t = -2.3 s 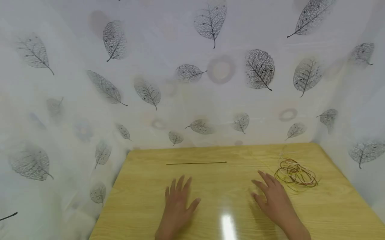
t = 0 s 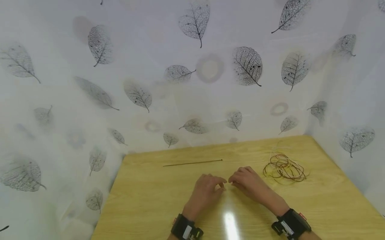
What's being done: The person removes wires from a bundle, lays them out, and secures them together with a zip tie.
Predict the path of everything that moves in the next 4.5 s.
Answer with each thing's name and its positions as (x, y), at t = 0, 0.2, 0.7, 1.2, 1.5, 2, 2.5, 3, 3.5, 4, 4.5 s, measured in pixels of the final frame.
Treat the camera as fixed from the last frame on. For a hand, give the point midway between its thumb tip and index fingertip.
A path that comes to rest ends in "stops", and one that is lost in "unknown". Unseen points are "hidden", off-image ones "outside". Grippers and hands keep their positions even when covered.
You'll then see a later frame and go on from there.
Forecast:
tangled bundle of colored wires: (286, 168) (286, 168) (286, 168) (296, 166) stops
thin yellow wire: (247, 179) (247, 179) (235, 182) (239, 179) (235, 180) stops
left hand: (225, 186) (228, 191) (217, 186) (204, 186) (199, 186) (196, 184) (193, 183) (192, 181) (192, 181) (191, 182) (197, 183)
right hand: (231, 184) (231, 185) (244, 182) (270, 176) stops

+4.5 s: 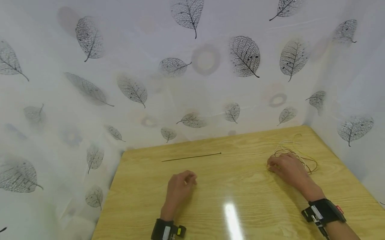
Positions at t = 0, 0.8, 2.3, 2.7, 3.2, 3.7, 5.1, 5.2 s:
left hand: (196, 178) (193, 175) (190, 176) (188, 174) (178, 174) (182, 175) (177, 175) (176, 175)
right hand: (269, 168) (270, 169) (269, 165) (272, 162) (278, 164) (277, 163) (275, 167) (275, 167)

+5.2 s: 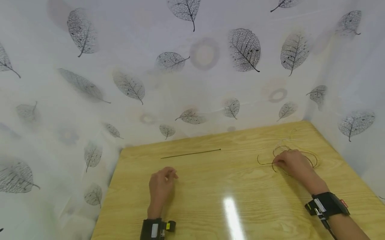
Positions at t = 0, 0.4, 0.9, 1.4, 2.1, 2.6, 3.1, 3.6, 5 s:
thin yellow wire: (226, 166) (224, 168) (223, 168) (223, 169) (223, 171) (223, 171) (223, 171) (223, 170) (245, 159)
left hand: (175, 173) (171, 173) (169, 177) (166, 178) (162, 179) (162, 181) (162, 181) (164, 179) (247, 160)
right hand: (275, 164) (276, 162) (279, 161) (281, 160) (286, 159) (287, 159) (286, 160) (281, 161) (274, 165)

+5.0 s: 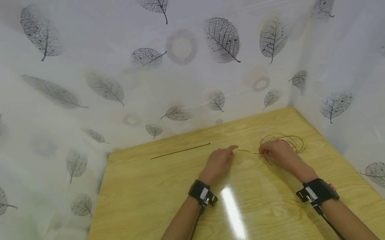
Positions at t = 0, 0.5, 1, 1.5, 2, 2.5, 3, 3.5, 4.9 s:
tangled bundle of colored wires: (284, 143) (282, 145) (282, 145) (282, 145) (279, 146) (275, 148) (275, 149) (280, 145) (280, 145)
right hand: (261, 155) (260, 153) (265, 154) (262, 155) (257, 151) (266, 141) (276, 135) (244, 158) (243, 158)

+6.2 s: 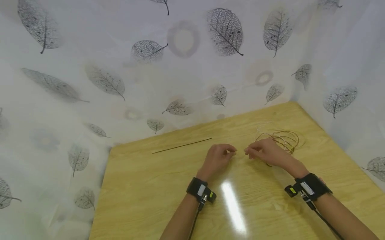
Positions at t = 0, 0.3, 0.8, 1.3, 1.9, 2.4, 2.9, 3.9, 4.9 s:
tangled bundle of colored wires: (283, 141) (283, 141) (280, 146) (275, 147) (275, 146) (274, 146) (272, 145) (277, 142) (277, 142)
thin yellow wire: (238, 152) (232, 152) hidden hidden hidden hidden (196, 167) (197, 170) hidden
left hand: (236, 153) (229, 150) (219, 149) (196, 159) (148, 164) (138, 167) (131, 174) (122, 185) (149, 170)
right hand: (246, 154) (253, 155) (265, 145) (266, 143) (265, 145) (264, 144) (270, 145) (267, 155) (262, 150)

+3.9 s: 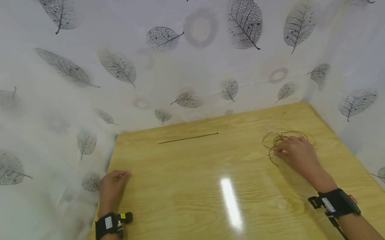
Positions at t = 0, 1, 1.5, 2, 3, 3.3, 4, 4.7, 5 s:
thin brown wire: hidden hidden (273, 146) (267, 146) (231, 143) (212, 150) (203, 173) (204, 177) (204, 176)
left hand: (128, 173) (156, 160) (240, 143) (244, 141) (162, 152) (147, 161) (142, 177) (147, 174) (146, 172)
right hand: (276, 154) (271, 148) (259, 141) (259, 141) (288, 135) (277, 145) (261, 160) (257, 159) (256, 159)

